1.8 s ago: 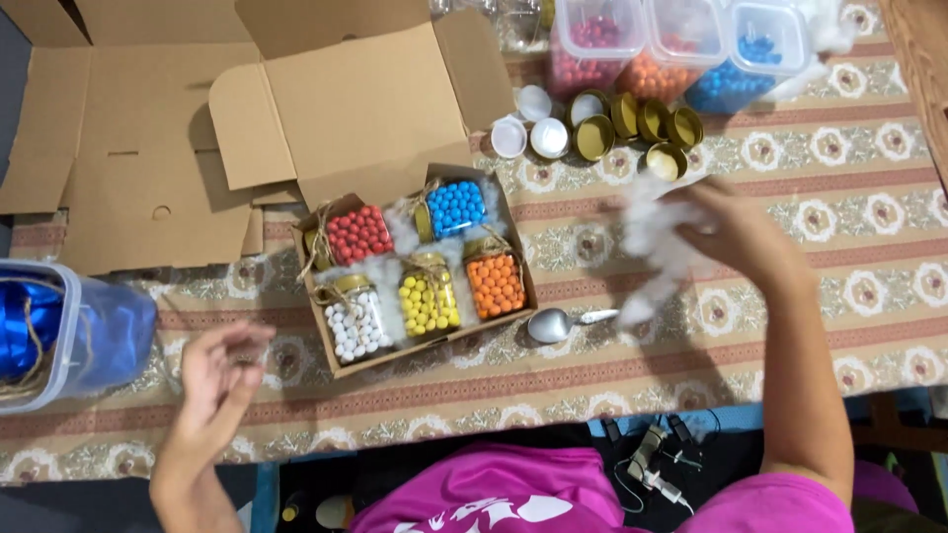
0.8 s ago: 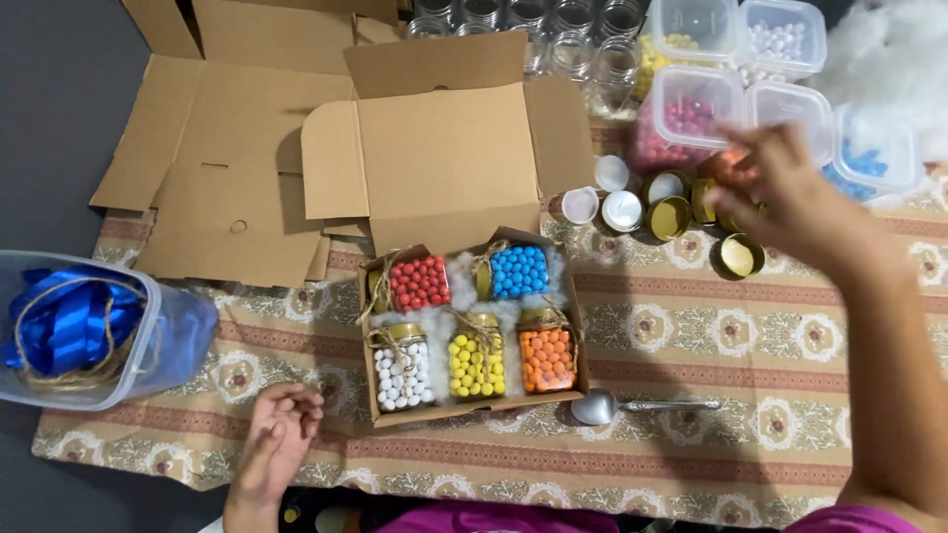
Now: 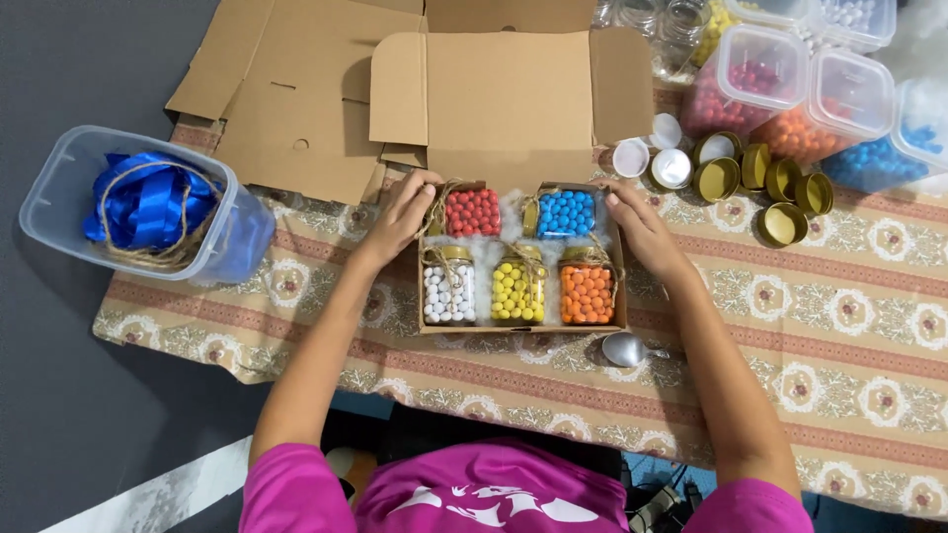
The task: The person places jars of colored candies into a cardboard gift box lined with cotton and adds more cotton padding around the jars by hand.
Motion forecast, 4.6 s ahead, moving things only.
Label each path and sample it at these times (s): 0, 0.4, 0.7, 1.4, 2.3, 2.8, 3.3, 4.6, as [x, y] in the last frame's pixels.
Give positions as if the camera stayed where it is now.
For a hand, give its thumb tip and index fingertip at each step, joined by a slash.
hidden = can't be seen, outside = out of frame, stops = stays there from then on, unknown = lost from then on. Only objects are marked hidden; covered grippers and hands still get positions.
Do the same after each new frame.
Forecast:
left hand: [429, 189]/[443, 186] [437, 184]/[456, 183] [435, 187]/[447, 179] [427, 206]/[424, 194] [426, 188]/[436, 180] stops
right hand: [612, 198]/[594, 181] [609, 198]/[588, 185] [613, 196]/[592, 182] [633, 199]/[635, 179] [551, 267]/[550, 236] [493, 251]/[521, 226] [486, 270]/[512, 249] [431, 242]/[470, 242]

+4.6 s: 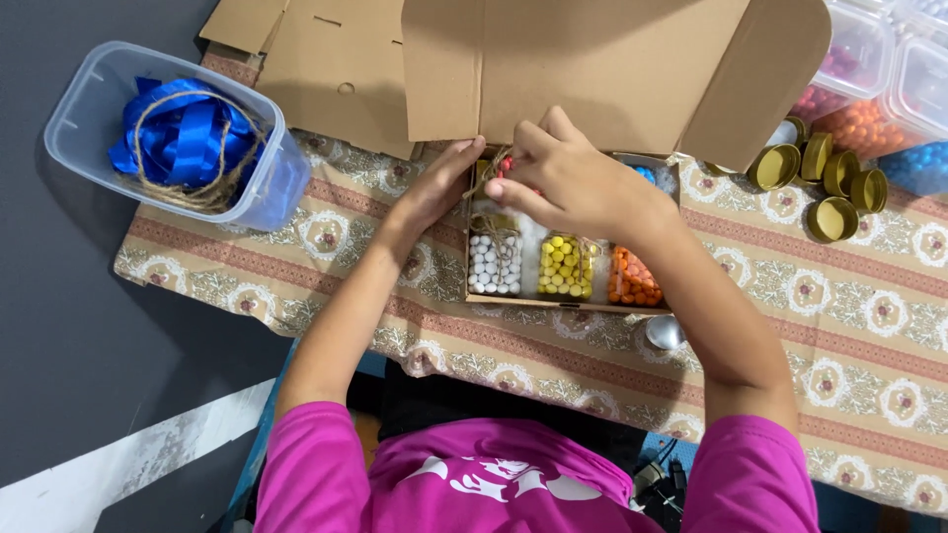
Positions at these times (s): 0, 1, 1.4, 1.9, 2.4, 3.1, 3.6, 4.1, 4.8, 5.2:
left hand: [484, 139]/[493, 136] [478, 146]/[493, 141] [472, 148]/[479, 141] [469, 150]/[478, 140] [466, 153]/[470, 143] stops
right hand: [495, 204]/[528, 208] [526, 316]/[548, 295] [611, 260]/[624, 245] [665, 199]/[680, 201] [665, 232]/[687, 238] [623, 240]/[640, 226] [588, 263]/[613, 247] [587, 296]/[610, 284] [541, 307]/[561, 258] [506, 304]/[544, 269]

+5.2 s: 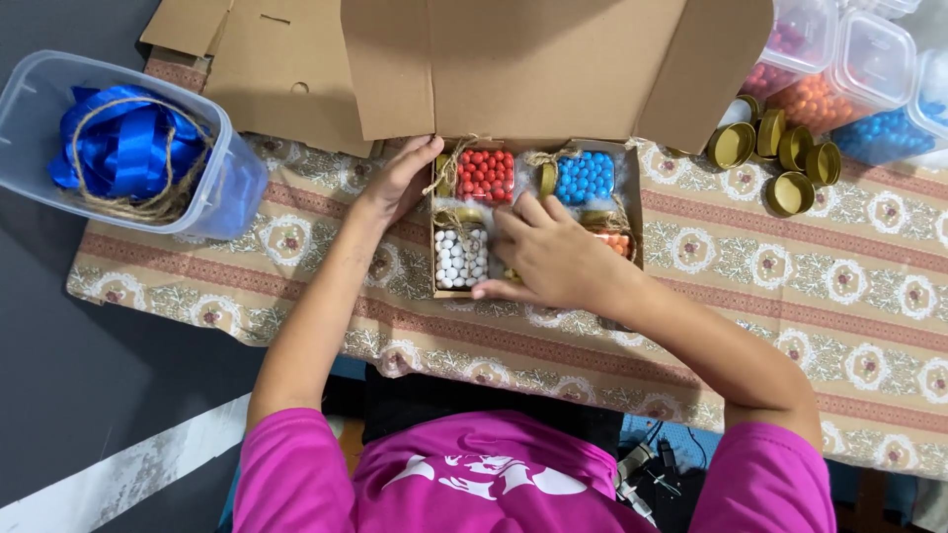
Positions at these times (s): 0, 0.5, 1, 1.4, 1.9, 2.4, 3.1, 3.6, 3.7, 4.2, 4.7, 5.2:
cardboard gift box: [535, 175] [538, 177] [538, 175] [534, 172] [537, 180] [550, 219] [550, 178] [556, 170] [556, 163] [553, 158] [556, 166] [560, 173]
metal spoon: [666, 314] [666, 314] [666, 314] [666, 314] [662, 319] [660, 321] [757, 295] stops
left hand: [431, 144]/[436, 136] [432, 149]/[440, 138] [431, 147]/[440, 139] [442, 144]/[433, 136] [450, 159]/[446, 146] [437, 128]/[461, 119] [478, 100]/[448, 90] [461, 72]/[461, 88] [451, 70]/[470, 92] [405, 96]/[412, 109] [447, 115]/[448, 112] [454, 121]/[456, 111]
right hand: [475, 293]/[513, 256] [477, 318]/[514, 289] [467, 243]/[496, 207] [504, 269]/[534, 247] [764, 521]/outside [671, 337]/[670, 313] [653, 240]/[693, 166] [659, 193]/[682, 145] [655, 195]/[678, 145] [658, 198]/[660, 159] [667, 200]/[660, 159] [665, 203]/[668, 160]

